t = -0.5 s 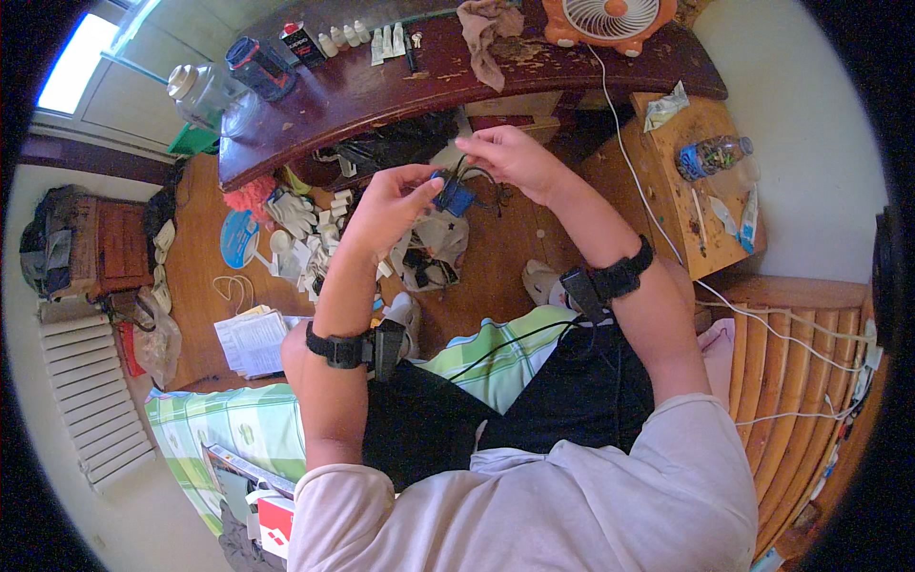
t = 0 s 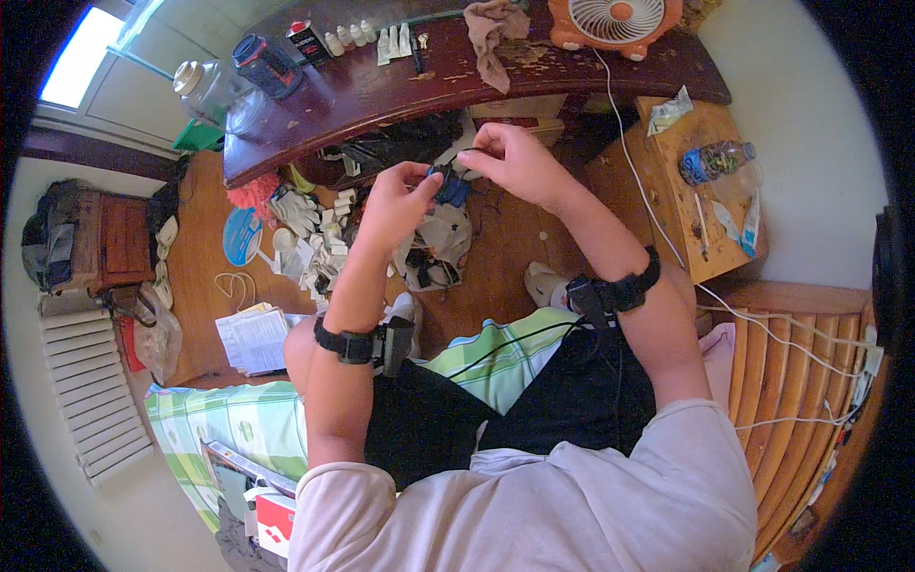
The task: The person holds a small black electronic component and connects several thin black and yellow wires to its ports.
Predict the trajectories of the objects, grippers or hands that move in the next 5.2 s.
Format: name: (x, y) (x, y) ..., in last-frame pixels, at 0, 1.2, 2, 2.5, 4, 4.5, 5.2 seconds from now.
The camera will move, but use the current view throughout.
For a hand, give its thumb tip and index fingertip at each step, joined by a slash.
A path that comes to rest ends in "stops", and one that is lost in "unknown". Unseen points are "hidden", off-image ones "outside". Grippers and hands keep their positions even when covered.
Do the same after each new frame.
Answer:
blue and black electronic component with black cable: (449, 187) (427, 148) (456, 189) (455, 191) (440, 163) (439, 151) (457, 176)
left hand: (439, 173)/(432, 173) (400, 144)/(410, 151) (439, 169)/(444, 169) (440, 172)/(440, 169) (431, 155)/(434, 161) (414, 146)/(423, 153) (433, 157)/(448, 157)
right hand: (464, 148)/(475, 155) (442, 172)/(454, 196) (470, 134)/(472, 152) (464, 143)/(462, 150) (456, 154)/(462, 149) (446, 169)/(456, 177) (474, 139)/(480, 157)

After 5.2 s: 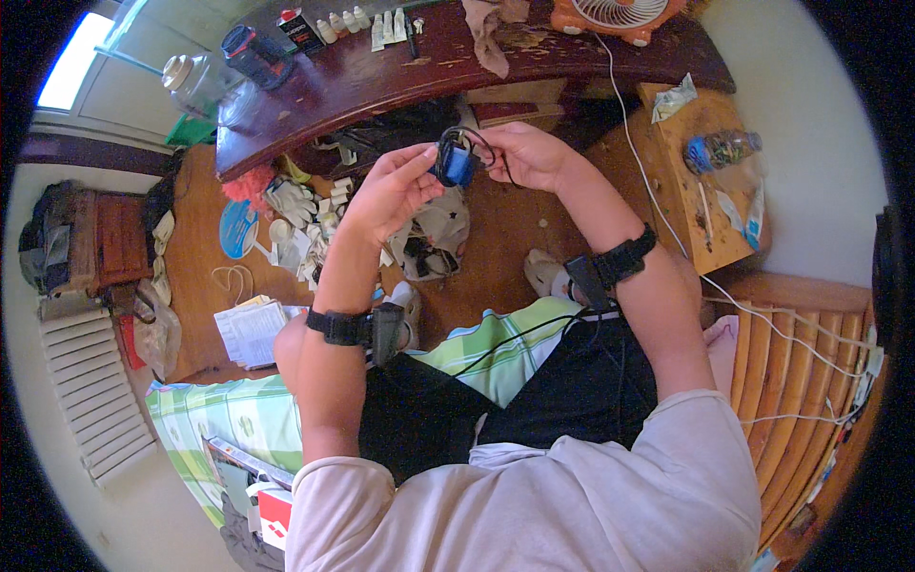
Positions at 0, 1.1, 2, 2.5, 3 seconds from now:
blue and black electronic component with black cable: (455, 164) (457, 161) (443, 130) (475, 180) (463, 166)
left hand: (430, 145)/(446, 144) (446, 149)/(444, 150) (415, 126)/(427, 131) (461, 155)/(466, 155) (453, 148)/(449, 147)

